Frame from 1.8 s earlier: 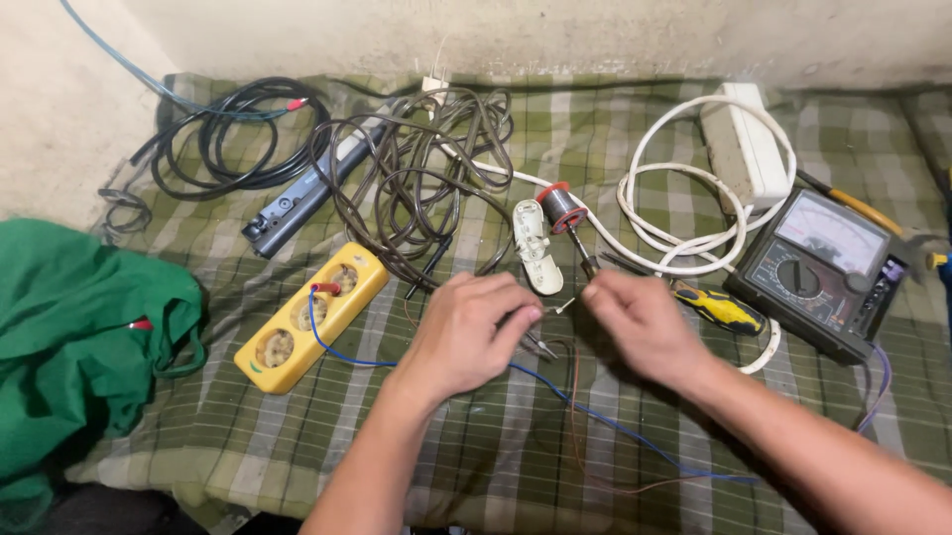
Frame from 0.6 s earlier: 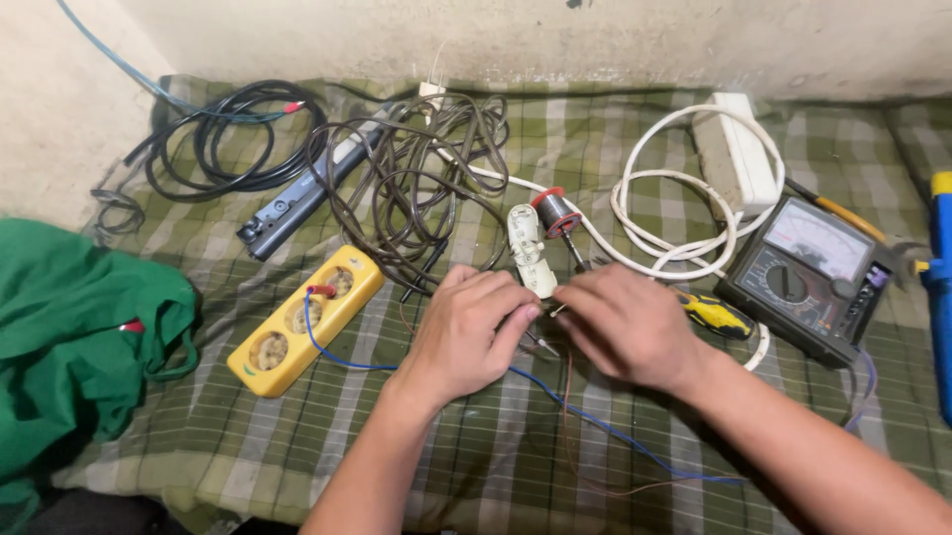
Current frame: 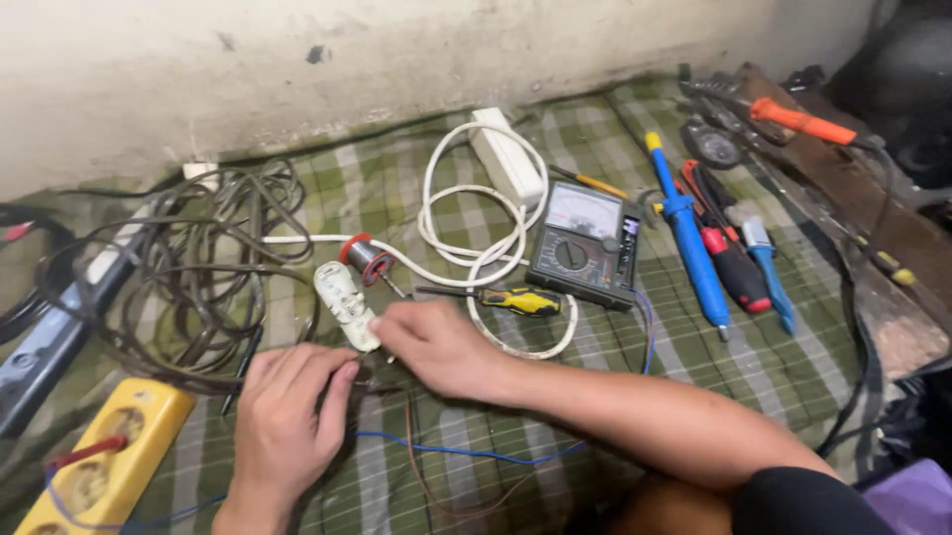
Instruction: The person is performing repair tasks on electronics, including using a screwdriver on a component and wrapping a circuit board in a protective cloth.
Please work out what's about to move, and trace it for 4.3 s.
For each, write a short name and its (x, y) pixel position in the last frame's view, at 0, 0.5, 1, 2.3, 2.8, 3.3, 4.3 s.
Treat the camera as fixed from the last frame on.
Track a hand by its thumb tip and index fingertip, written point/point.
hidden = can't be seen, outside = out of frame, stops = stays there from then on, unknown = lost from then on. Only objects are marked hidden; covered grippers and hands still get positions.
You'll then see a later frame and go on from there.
yellow-handled pliers: (622, 195) (585, 181) (596, 114) (331, 341) (340, 342) (629, 214) (629, 214)
tangled dark brown cord: (193, 282) (188, 270) (185, 295) (164, 300) (173, 299) (180, 290) (160, 311)
metal plug pin: (379, 388) (359, 357) (364, 338) (324, 331) (329, 333) (344, 354) (351, 355)
left hand: (349, 371)/(352, 358) (321, 347)/(325, 327) (331, 334)/(332, 325) (304, 328)/(312, 319) (309, 332)/(315, 327) (313, 339)/(320, 327) (338, 364)/(342, 366)
right hand: (380, 326)/(398, 355) (596, 172)/(596, 155) (600, 126)/(598, 133) (353, 354)/(379, 344) (356, 346)/(388, 345) (534, 161)/(536, 167) (354, 349)/(349, 338)

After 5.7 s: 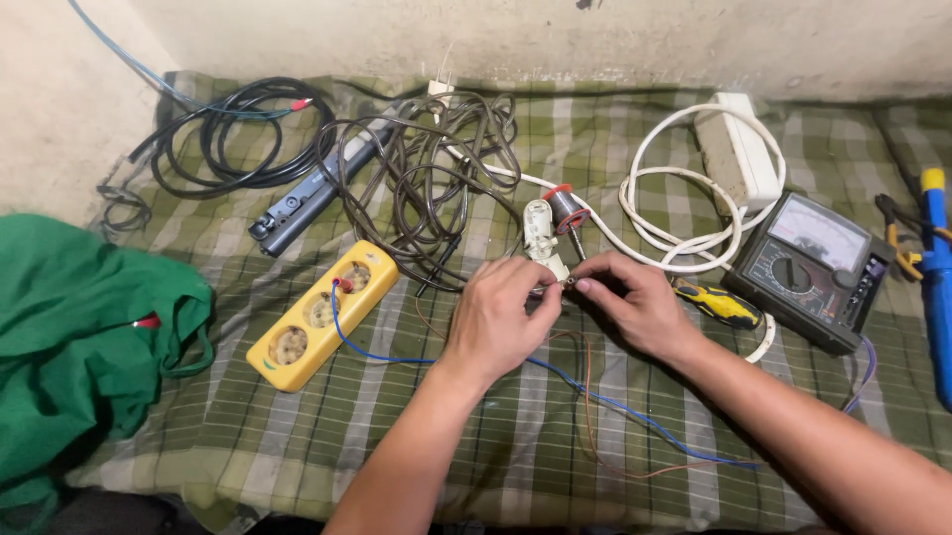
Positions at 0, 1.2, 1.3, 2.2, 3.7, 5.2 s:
yellow and black screwdriver: (714, 303) (714, 303) (714, 303) (714, 303) (714, 303) (588, 263)
opened white plug housing: (543, 239) (543, 239) (543, 239) (558, 238) (574, 268) (574, 268)
metal plug pin: (567, 282) (568, 283) (569, 283) (554, 292) (557, 300) (561, 299)
left hand: (554, 284)/(552, 287) (556, 288)/(553, 289) (554, 288)/(553, 289) (545, 298)/(542, 298) (546, 304)/(544, 301) (541, 306)/(544, 298)
right hand: (581, 288)/(572, 277) (580, 286)/(575, 276) (581, 286)/(576, 275) (563, 295)/(559, 284) (571, 300)/(569, 285) (600, 284)/(582, 256)

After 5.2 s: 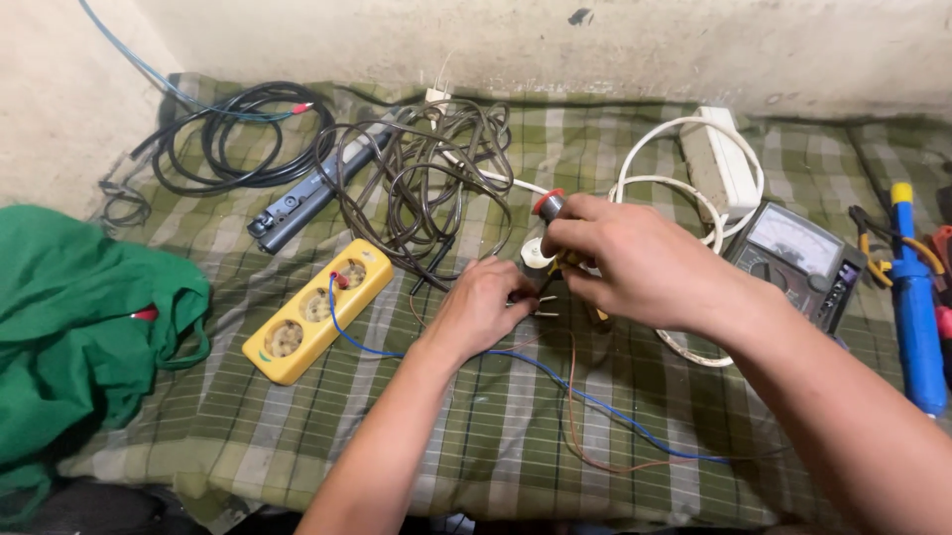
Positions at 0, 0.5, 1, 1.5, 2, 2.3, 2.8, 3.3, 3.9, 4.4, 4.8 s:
right hand: (580, 280)/(563, 254) (568, 268)/(578, 248) (548, 263)/(559, 231) (559, 261)/(568, 227) (562, 265)/(572, 234) (582, 274)/(579, 237) (561, 251)/(563, 220) (554, 250)/(569, 219) (569, 262)/(565, 223) (560, 252)/(564, 221) (567, 253)/(563, 222)

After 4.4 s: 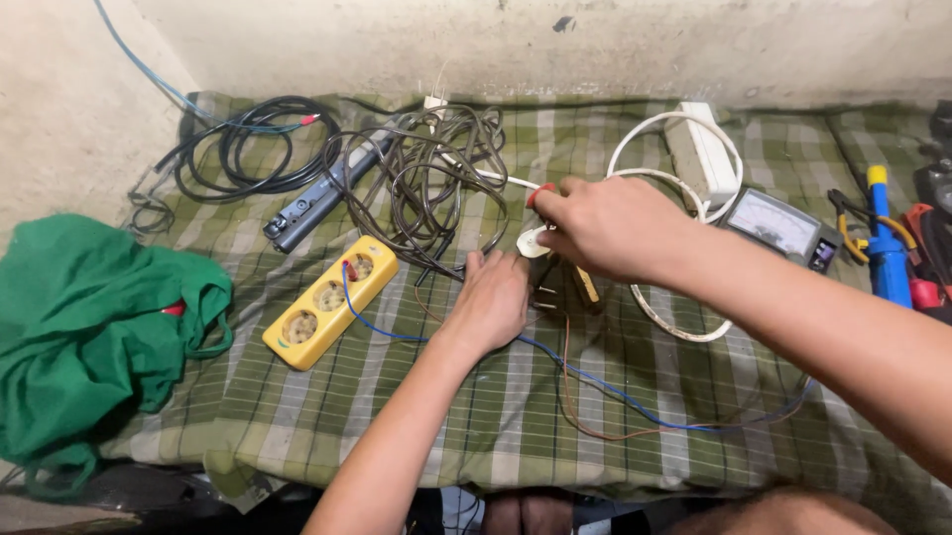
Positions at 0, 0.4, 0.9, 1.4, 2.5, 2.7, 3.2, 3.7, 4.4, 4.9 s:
yellow and black screwdriver: (552, 256) (552, 250) (552, 250) (537, 262) (537, 268) hidden hidden hidden (546, 249) (553, 241)
left hand: (522, 289)/(521, 283) (526, 290)/(524, 278) (532, 294)/(534, 281) (544, 297)/(534, 292) (546, 297)/(530, 290) (544, 295)/(529, 292) (543, 291)/(538, 283) (550, 297)/(548, 283) (524, 299)/(517, 291) (526, 300)/(520, 293)
right hand: (548, 237)/(551, 208) (554, 237)/(550, 209) (557, 241)/(549, 225) (539, 250)/(533, 234) (543, 245)/(532, 226) (535, 228)/(531, 227) (544, 245)/(520, 230) (542, 253)/(545, 212) (558, 259)/(549, 225) (562, 241)/(553, 202)

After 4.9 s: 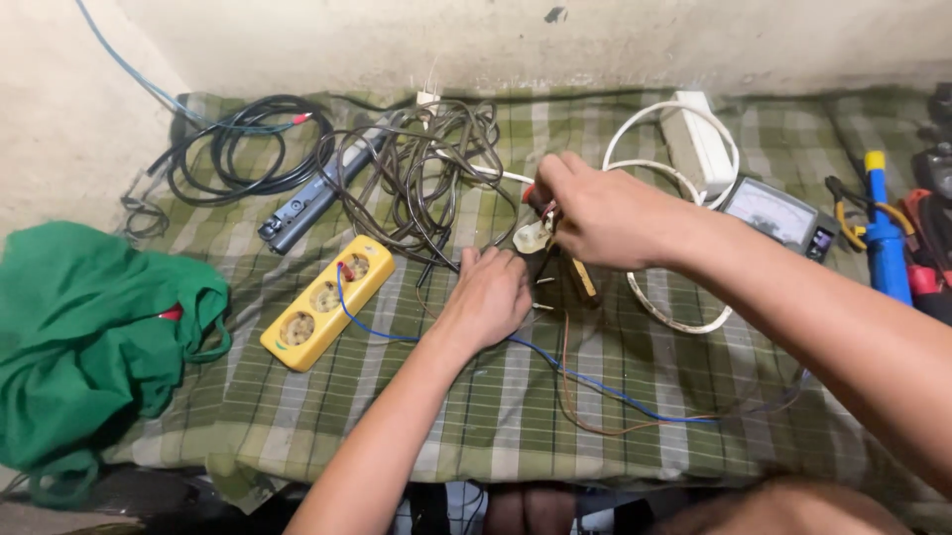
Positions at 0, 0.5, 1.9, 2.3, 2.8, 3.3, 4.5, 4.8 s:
yellow and black screwdriver: (550, 232) (542, 253) hidden hidden hidden (554, 241) hidden hidden
tangled dark brown cord: (418, 181) (417, 176) (419, 179) (421, 179) (415, 179) (407, 184) (420, 183) (411, 157)
left hand: (524, 292)/(518, 285) (542, 290)/(531, 279) (547, 291)/(531, 280) (548, 287)/(533, 280) (541, 291)/(529, 283) (519, 293)/(511, 293) (546, 290)/(535, 291) (553, 271)/(537, 265)
right hand: (559, 232)/(550, 192) (547, 234)/(542, 212) (550, 250)/(532, 217) (537, 251)/(521, 215) (547, 211)/(550, 211) (550, 235)/(558, 206) (548, 225)/(558, 229) (559, 219)/(547, 189)

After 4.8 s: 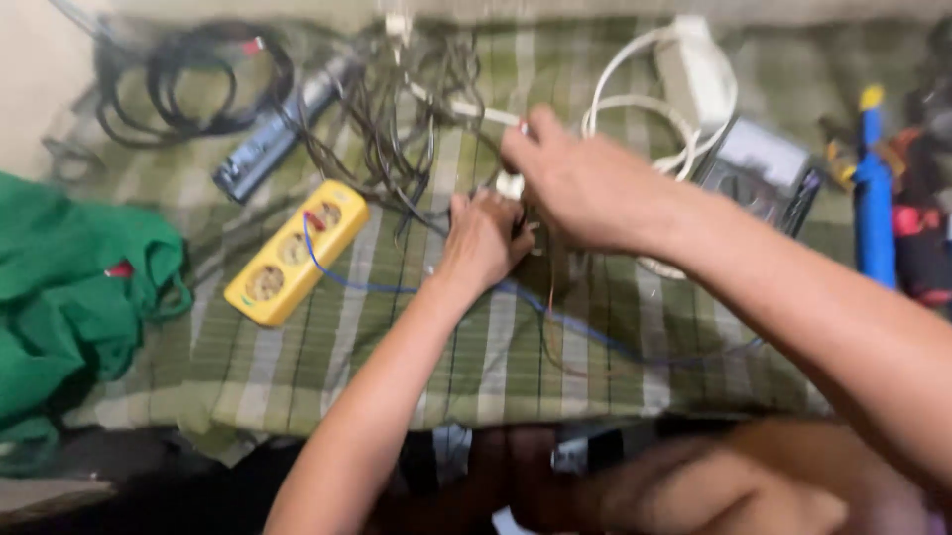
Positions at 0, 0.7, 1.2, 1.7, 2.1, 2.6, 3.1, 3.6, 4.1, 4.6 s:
yellow and black screwdriver: hidden hidden (623, 149) (760, 136) stops
tangled dark brown cord: (387, 122) (400, 145) (396, 151) (401, 144) (393, 141) stops
left hand: (533, 233)/(517, 228) (534, 247)/(523, 241) (523, 252)/(514, 246) (506, 247)/(501, 248) (509, 248)/(501, 248) (504, 237)/(497, 242) stops
right hand: (537, 178)/(524, 149) (513, 167)/(526, 166) (620, 172)/(612, 126) (614, 207)/(597, 173) (521, 236)/(525, 232) (528, 229)/(525, 223) stops

